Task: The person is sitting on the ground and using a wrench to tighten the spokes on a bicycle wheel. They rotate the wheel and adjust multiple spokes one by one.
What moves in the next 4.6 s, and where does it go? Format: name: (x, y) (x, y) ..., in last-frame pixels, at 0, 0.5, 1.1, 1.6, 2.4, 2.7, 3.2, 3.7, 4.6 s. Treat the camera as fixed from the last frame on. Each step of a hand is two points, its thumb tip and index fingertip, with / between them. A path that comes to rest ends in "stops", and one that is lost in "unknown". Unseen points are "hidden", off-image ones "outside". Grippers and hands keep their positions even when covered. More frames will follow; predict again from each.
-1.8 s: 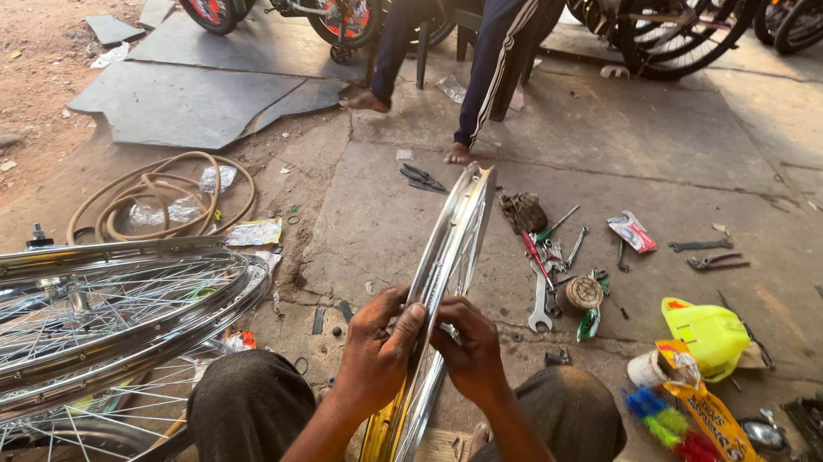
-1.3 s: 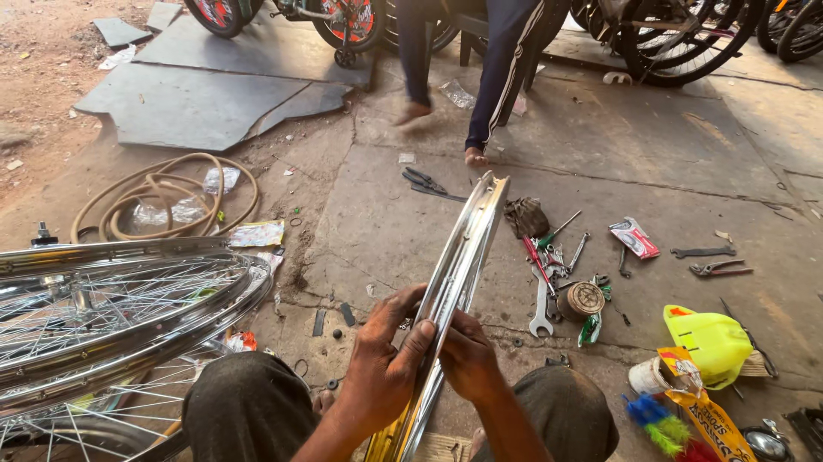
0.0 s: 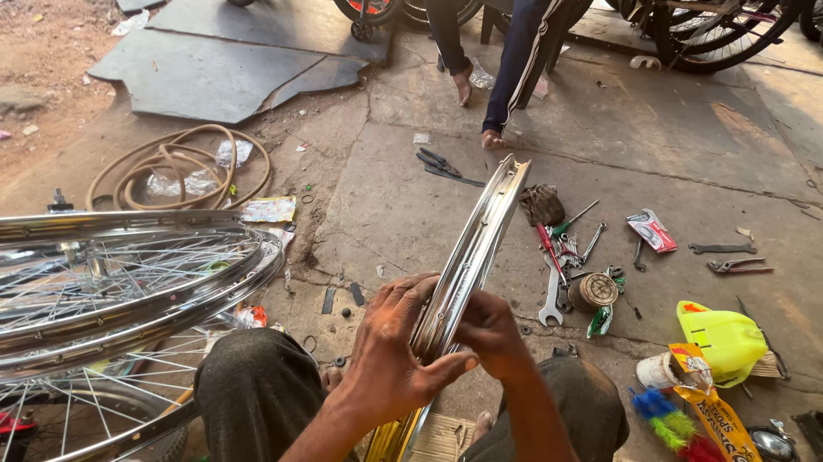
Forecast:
chrome spoked bicycle wheel: (460, 302) (458, 297) (465, 311) (467, 296) (466, 287) (460, 292) (464, 298) (468, 291) (441, 270)
small metal spoke wrench: hidden hidden hidden (466, 329) (448, 312) (454, 323) stops
left hand: (471, 358)/(435, 281) (452, 361)/(430, 287) (429, 315)/(430, 301) (410, 337)/(416, 309) (424, 301)/(426, 273) (430, 297)/(430, 282) (429, 305)/(429, 284) (419, 306)/(420, 275) (394, 289)/(402, 273)
right hand: (450, 324)/(443, 307) (436, 350)/(432, 308) (435, 342)/(437, 328) (441, 337)/(446, 325) (439, 318)/(441, 296) (426, 313)/(437, 304) (429, 316)/(444, 313) (435, 340)/(439, 304) (435, 330)/(446, 325)

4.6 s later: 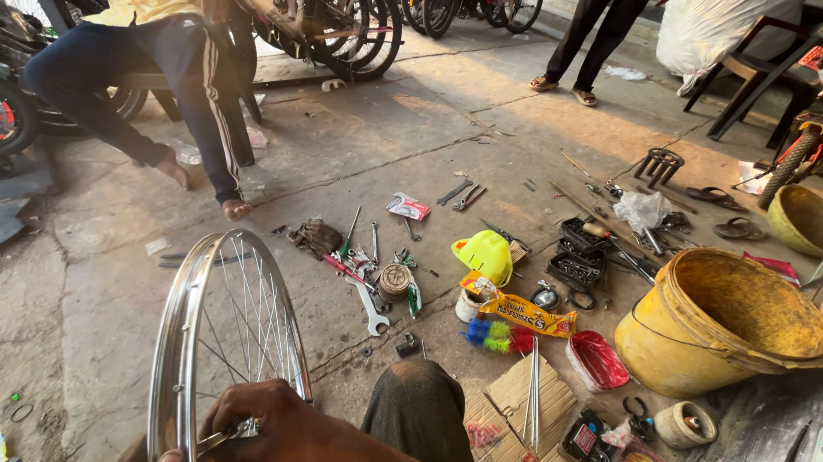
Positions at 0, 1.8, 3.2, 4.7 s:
chrome spoked bicycle wheel: (231, 366) hidden (234, 363) (202, 420)
small metal spoke wrench: (242, 430) hidden hidden (232, 414)
right hand: (215, 461)/(226, 443) (197, 457)/(185, 439) outside/(233, 458) (195, 422)/(179, 403)

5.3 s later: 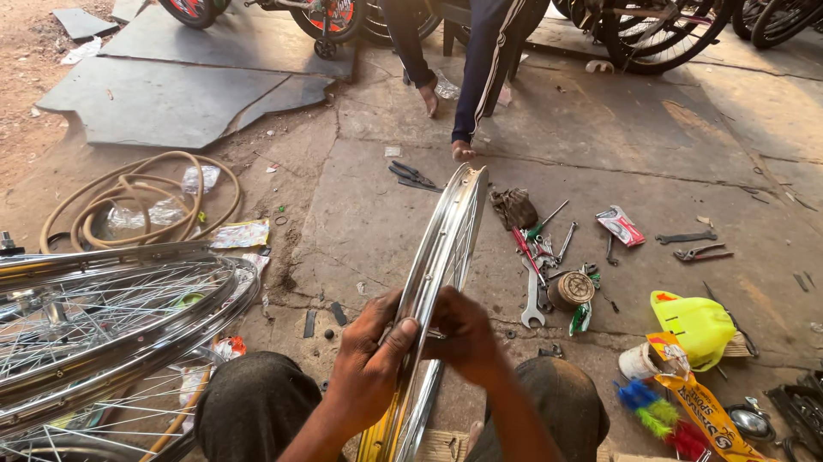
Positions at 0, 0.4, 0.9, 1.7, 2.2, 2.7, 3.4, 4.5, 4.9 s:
chrome spoked bicycle wheel: (430, 308) (432, 310) (426, 310) (430, 311) (424, 312) (423, 322) (426, 319) (422, 320) (422, 327)
left hand: (411, 320)/(418, 290) (415, 322)/(419, 294) (385, 300)/(403, 284) (408, 318)/(411, 293) (378, 306)/(394, 284) (417, 275)/(411, 265) (420, 271)/(423, 263) (402, 317)/(405, 298) (398, 325)/(404, 307)
right hand: (413, 331)/(414, 318) (425, 343)/(413, 326) (401, 330)/(418, 318) (400, 332)/(403, 326) (414, 331)/(413, 311) (405, 326)/(414, 321) (407, 318)/(421, 321) (406, 338)/(412, 317) (393, 330)/(412, 328)

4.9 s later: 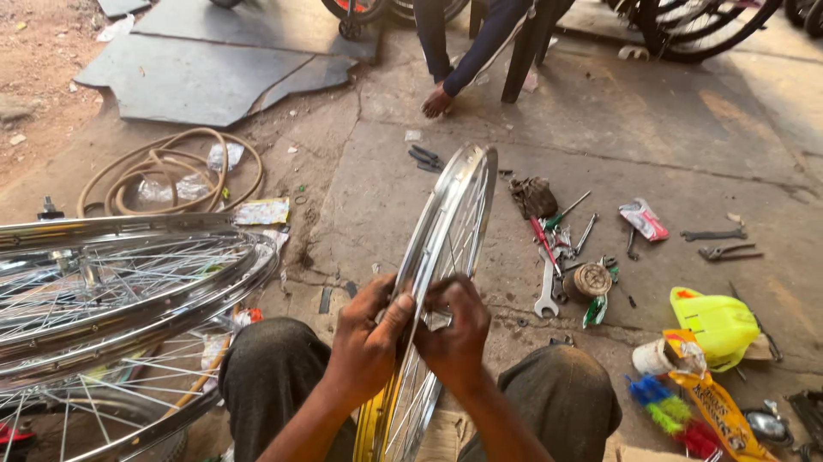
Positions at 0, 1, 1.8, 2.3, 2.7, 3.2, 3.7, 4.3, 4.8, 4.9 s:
chrome spoked bicycle wheel: (431, 302) (437, 298) (437, 299) (438, 298) (438, 303) (430, 301) (430, 299) (448, 304) (443, 302) (436, 300)
small metal spoke wrench: (436, 320) hidden (445, 314) (441, 317) (448, 304) (455, 288) hidden hidden hidden hidden
left hand: (407, 297)/(414, 281) (420, 275)/(421, 255) (419, 286)/(422, 264) (419, 291)/(425, 273) (412, 284)/(421, 266) (427, 329)/(409, 286) (446, 312)/(407, 251) (458, 335)/(435, 278) (462, 319)/(435, 275) (457, 302)/(428, 254)
right hand: (403, 304)/(422, 302) (436, 306)/(434, 292) (417, 318)/(415, 298) (425, 322)/(423, 312) (406, 313)/(407, 314) (448, 286)/(454, 274) (446, 285)/(442, 269) (446, 324)/(435, 305) (421, 317)/(421, 306) (432, 327)/(429, 313)

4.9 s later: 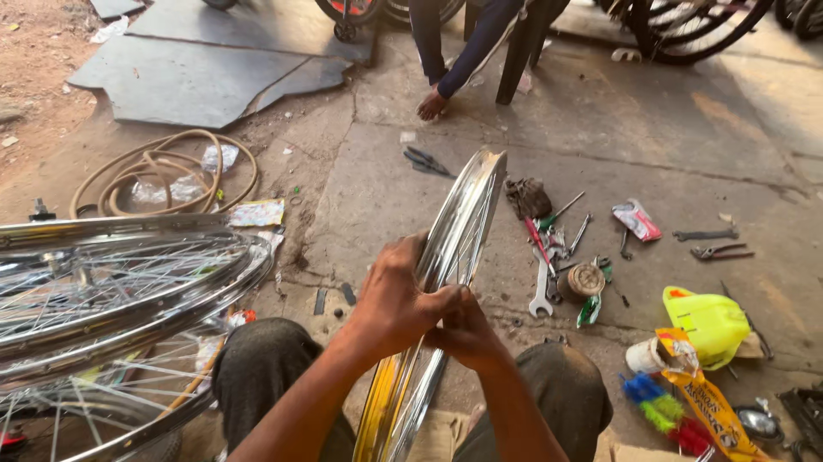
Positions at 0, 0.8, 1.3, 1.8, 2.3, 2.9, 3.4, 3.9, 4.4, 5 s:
small metal spoke wrench: hidden hidden hidden (444, 313) (457, 316) (470, 319) (438, 315) stops
left hand: (454, 299)/(426, 252) (438, 321)/(421, 271) (444, 335)/(411, 263) (428, 290)/(429, 264) (415, 311)/(419, 287) (410, 298)/(417, 283) (394, 300)/(407, 281) (404, 312)/(406, 281) (402, 287)/(409, 275) (406, 315)/(414, 287)
right hand: (429, 325)/(427, 311) (438, 314)/(435, 303) (443, 291)/(427, 278) (420, 292)/(429, 298) (435, 335)/(419, 318) (411, 331)/(410, 307) (420, 320)/(426, 308) (431, 321)/(411, 300) (401, 311)/(410, 301) (430, 299)/(429, 296)

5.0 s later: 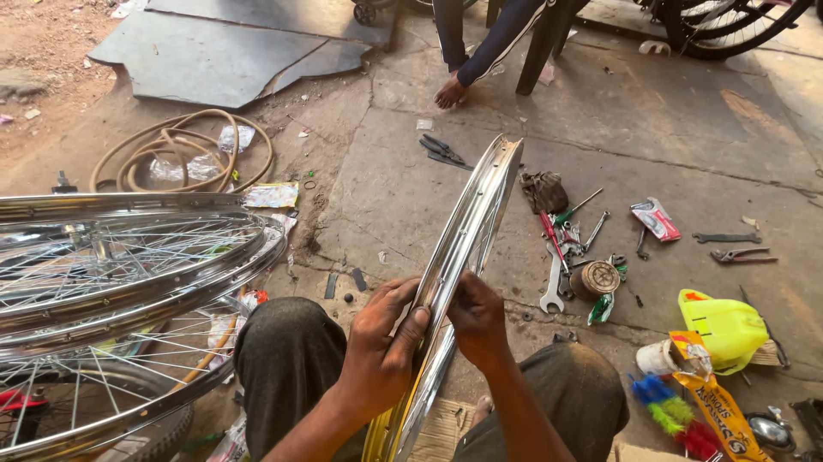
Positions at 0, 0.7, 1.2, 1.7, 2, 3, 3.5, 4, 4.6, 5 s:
chrome spoked bicycle wheel: (447, 293) (444, 293) (468, 276) (468, 275) (467, 271) (466, 266) (462, 281) (446, 285) stops
left hand: (421, 308)/(429, 280) (426, 283)/(430, 257) (430, 284)/(435, 264) (425, 279)/(426, 255) (442, 238)/(437, 244) (413, 278)/(411, 254) (417, 277)/(417, 258) (393, 325)/(397, 296) (429, 276)/(432, 245) (417, 276)/(427, 260)
right hand: (441, 292)/(441, 289) (427, 299)/(435, 286) (445, 311)/(444, 297) (425, 290)/(440, 275) (418, 295)/(430, 286) (426, 295)/(428, 271) (422, 292)/(439, 292) (425, 300)/(432, 294) (433, 297)/(438, 264) (410, 285)/(425, 283)

